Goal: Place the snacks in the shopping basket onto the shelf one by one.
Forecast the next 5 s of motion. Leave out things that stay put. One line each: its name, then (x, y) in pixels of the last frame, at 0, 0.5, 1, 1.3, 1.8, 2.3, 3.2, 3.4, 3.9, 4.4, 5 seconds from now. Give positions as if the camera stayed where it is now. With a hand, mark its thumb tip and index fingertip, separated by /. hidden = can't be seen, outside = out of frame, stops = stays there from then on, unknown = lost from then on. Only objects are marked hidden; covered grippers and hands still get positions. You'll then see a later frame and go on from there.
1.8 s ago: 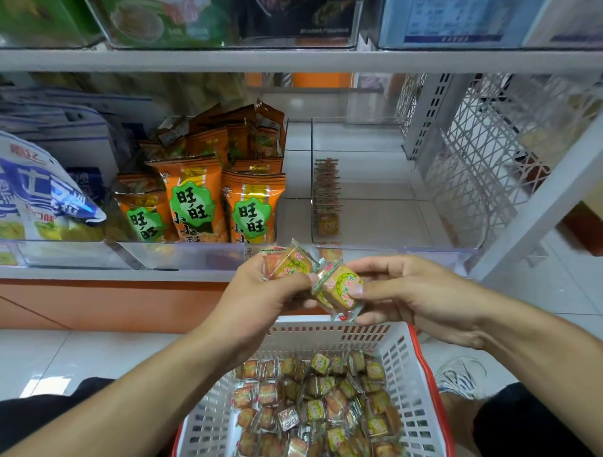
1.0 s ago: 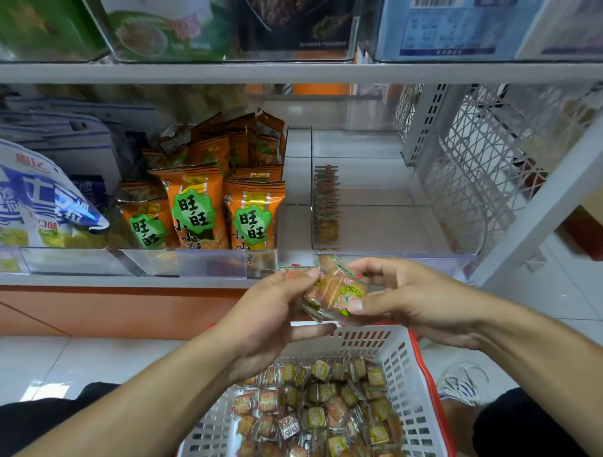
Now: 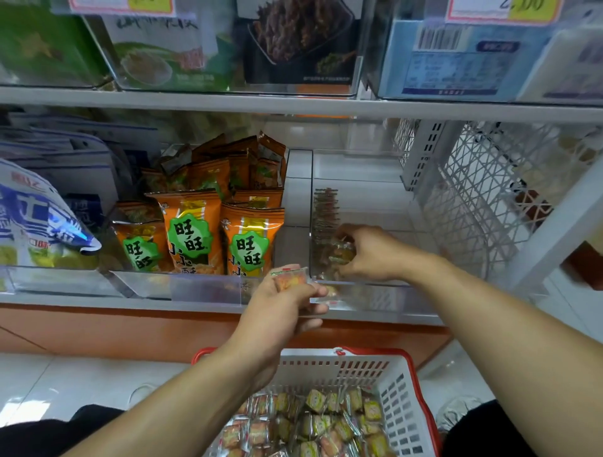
small stack of wrapped snack cakes: (341, 253) (334, 252) (329, 267) (330, 267) (329, 268) (333, 267) hidden hidden hidden hidden hidden
wrapped orange snack cake: (290, 279) (298, 282) (298, 285) (299, 284) (298, 285) (296, 285) (304, 295) (321, 285) (328, 274) (330, 283) (328, 268)
left hand: (318, 284)/(311, 276) (326, 287)/(326, 284) (327, 289)/(328, 289) (328, 290)/(326, 289) (327, 290)/(325, 289) (328, 296)/(319, 289) (287, 259)/(329, 281) (302, 266)/(339, 278) (318, 279)/(312, 270) (322, 289)/(311, 262) (339, 309)/(310, 247)
right hand: (331, 274)/(328, 248) (332, 276)/(324, 251) (328, 271)/(354, 275) (341, 293)/(352, 291) (354, 287)/(350, 294) (347, 272)/(351, 285) (308, 303)/(299, 275) (327, 289)/(324, 270) (336, 291)/(331, 263) (337, 277)/(330, 270) (342, 264)/(335, 270)

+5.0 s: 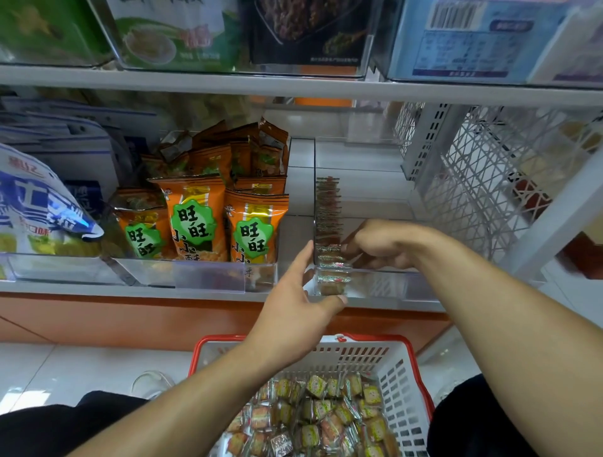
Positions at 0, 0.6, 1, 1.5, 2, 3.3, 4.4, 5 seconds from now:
wrapped yellow-label snack cake: hidden hidden hidden hidden (336, 422) (354, 294) (339, 225) (337, 241)
handful of wrapped snack cakes: hidden hidden hidden hidden (305, 429) (301, 306) (309, 288) (313, 284)
left hand: (343, 294)/(314, 234) (325, 392)/(312, 344) outside/(290, 434) outside (294, 435)/(310, 418) (319, 301)/(309, 292) (333, 293)/(313, 269) (339, 289)/(317, 265)
right hand: (345, 252)/(338, 258) (309, 319)/(309, 320) outside outside/(324, 432) (352, 454)/(336, 432) (362, 317)/(340, 283) (346, 229)/(342, 219) (340, 239)/(349, 234)

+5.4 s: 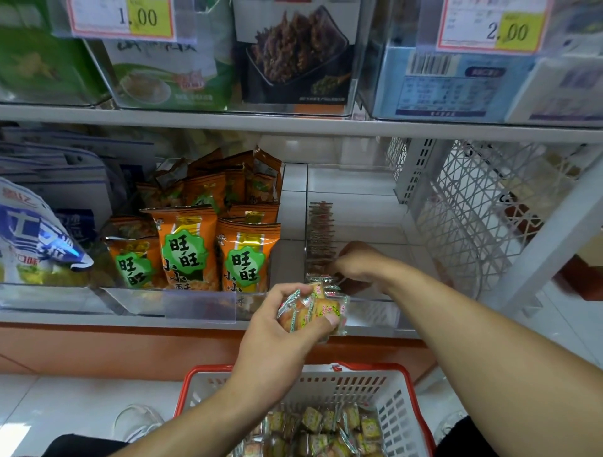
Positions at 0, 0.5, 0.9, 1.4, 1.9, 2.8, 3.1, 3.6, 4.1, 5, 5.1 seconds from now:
handful of wrapped snack cakes: (313, 311) (298, 300) (307, 286) (317, 291) (330, 295) (346, 325) (328, 313) (314, 304) (312, 304) (343, 225) (346, 223)
left hand: (340, 320)/(316, 291) (321, 306)/(305, 281) (295, 288)/(297, 263) (300, 288)/(300, 265) (321, 310)/(298, 244) (302, 315)/(290, 274) (292, 293)/(298, 277) (280, 263)/(302, 271) (282, 254)/(324, 284) (347, 306)/(344, 282) (347, 309)/(348, 284)
right hand: (321, 270)/(329, 275) (314, 292)/(317, 287) (333, 277)/(337, 276) (339, 291)/(320, 286) (352, 310)/(323, 283) (368, 353)/(336, 310) (345, 338)/(323, 304) (315, 337)/(306, 285) (305, 343)/(294, 268) (348, 220)/(351, 210) (350, 222)/(361, 205)

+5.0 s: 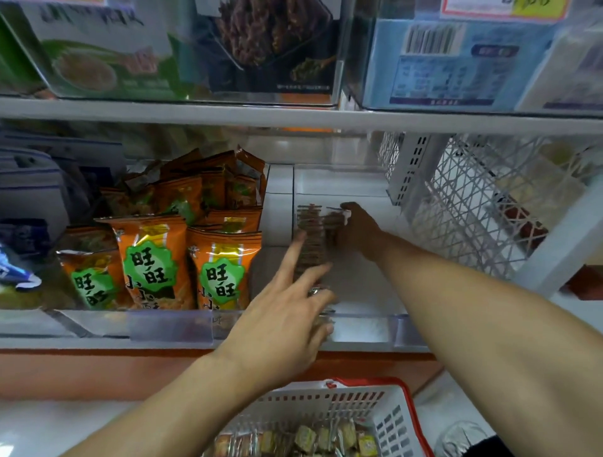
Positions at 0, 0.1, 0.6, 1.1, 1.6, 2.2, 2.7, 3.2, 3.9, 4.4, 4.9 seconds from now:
bunch of yellow-label snack cakes: hidden hidden hidden hidden hidden hidden outside (303, 409) (294, 334) (310, 330) (314, 340)
wrapped orange snack cake: hidden hidden hidden hidden hidden hidden outside (262, 419) (253, 348) (228, 346) (242, 348)
left hand: (337, 323)/(334, 294) (338, 326)/(339, 297) (337, 338)/(351, 301) outside outside outside outside (280, 390)/(296, 390) (285, 359)/(294, 329) (271, 367)/(262, 322) (284, 354)/(267, 318)
right hand: (338, 224)/(342, 213) (340, 226)/(352, 208) (331, 236)/(342, 211) (328, 340)/(313, 347) outside outside outside (334, 431)/(320, 402) (291, 373)/(297, 333) (342, 305)/(327, 306) (324, 343)/(307, 326)

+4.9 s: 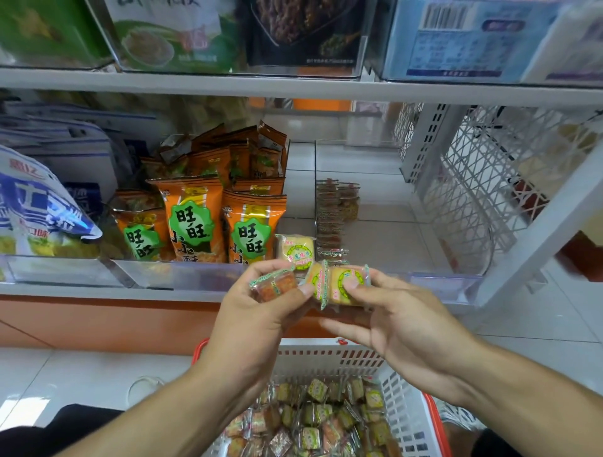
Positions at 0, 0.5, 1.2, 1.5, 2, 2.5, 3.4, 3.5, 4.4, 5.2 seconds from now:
bunch of yellow-label snack cakes: (334, 282) (350, 276) (353, 280) (351, 286) (363, 217) (352, 214) stops
wrapped orange snack cake: (274, 285) (296, 291) (286, 289) (297, 296) (325, 264) (326, 256) (314, 256) (323, 253) (365, 232) (355, 233)
left hand: (310, 289)/(294, 265) (328, 296)/(320, 287) (308, 297)/(314, 268) (329, 307)/(331, 269) (344, 261)/(313, 220) (345, 251)/(319, 222) (298, 227)/(313, 219) (307, 227)/(314, 220) (346, 267)/(323, 227) (354, 286)/(331, 239)
right hand: (342, 287)/(327, 275) (366, 291)/(348, 244) (372, 306)/(343, 264) (363, 313)/(331, 269) (357, 231)/(362, 204) (342, 220)/(348, 199) (315, 268)/(308, 235) (327, 259)/(324, 233) (375, 239)/(367, 222) (371, 238)/(366, 228)

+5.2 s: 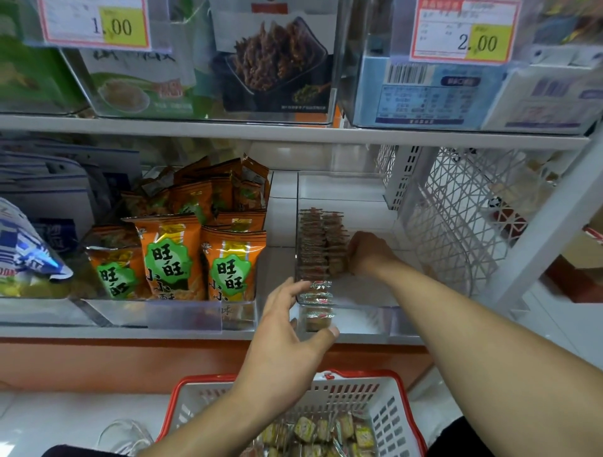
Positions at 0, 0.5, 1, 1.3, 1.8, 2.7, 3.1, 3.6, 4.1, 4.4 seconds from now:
few wrapped yellow snack cakes: hidden hidden hidden hidden outside (286, 388) (276, 347) (269, 357) (269, 325) (273, 331)
wrapped yellow-label snack cake: hidden hidden hidden hidden outside (332, 378) (323, 311) (320, 301) (340, 308) (331, 314)
left hand: (334, 323)/(311, 275) outside outside outside outside (299, 399)/(325, 371) (298, 331)/(307, 328) (283, 312)/(306, 322) (278, 315)/(283, 314) (288, 324)/(293, 324)
right hand: (355, 267)/(350, 257) (319, 415)/(302, 419) outside outside outside (326, 408)/(325, 370) (325, 319)/(312, 300) (319, 313)/(319, 293) (332, 330)/(336, 301) (330, 329)/(315, 293)

